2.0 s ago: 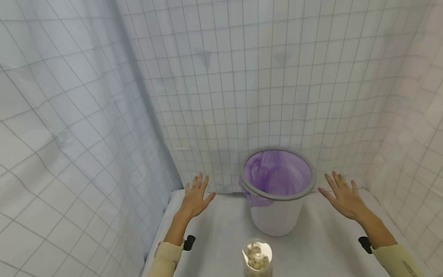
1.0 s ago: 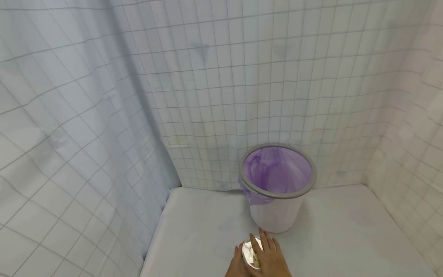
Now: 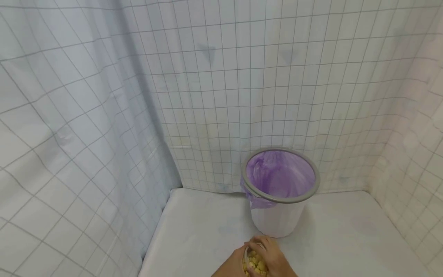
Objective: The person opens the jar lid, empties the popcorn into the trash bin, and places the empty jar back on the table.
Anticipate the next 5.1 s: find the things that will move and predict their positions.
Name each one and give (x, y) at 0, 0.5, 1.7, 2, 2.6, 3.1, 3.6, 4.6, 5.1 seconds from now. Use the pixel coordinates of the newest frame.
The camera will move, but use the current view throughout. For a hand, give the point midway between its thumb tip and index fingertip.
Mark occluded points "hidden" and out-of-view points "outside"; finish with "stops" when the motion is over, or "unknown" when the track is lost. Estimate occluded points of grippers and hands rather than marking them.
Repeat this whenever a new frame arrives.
clear plastic jar: (255, 265) (253, 258) (249, 265) (248, 266) (237, 257) (234, 255) (232, 255) (222, 171) (242, 153)
clear round jar lid: (257, 259) (257, 251) (254, 252) (254, 260) (311, 256) (328, 264) stops
yellow popcorn: (255, 265) (253, 251) (248, 262) (247, 266) (236, 256) (234, 254) (232, 253) (222, 169) (244, 154)
left hand: (256, 258) (241, 245) unknown
right hand: (238, 251) (238, 237) (235, 241) (238, 253) (289, 245) (309, 255) (321, 193) (302, 166) (301, 167)

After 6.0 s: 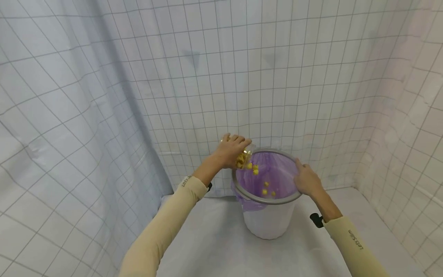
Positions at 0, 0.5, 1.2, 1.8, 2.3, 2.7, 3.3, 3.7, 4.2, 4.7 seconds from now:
clear plastic jar: (239, 154) (241, 153) (243, 151) (243, 150) (245, 148) (246, 146) (246, 147) (242, 147) (204, 175) (239, 251)
yellow popcorn: (244, 161) (244, 159) (248, 165) (249, 169) (252, 170) (254, 171) hidden hidden hidden hidden
left hand: (239, 155) (239, 155) (241, 155) (240, 152) (243, 152) (248, 155) (247, 156) (238, 149) (200, 175) (231, 243)

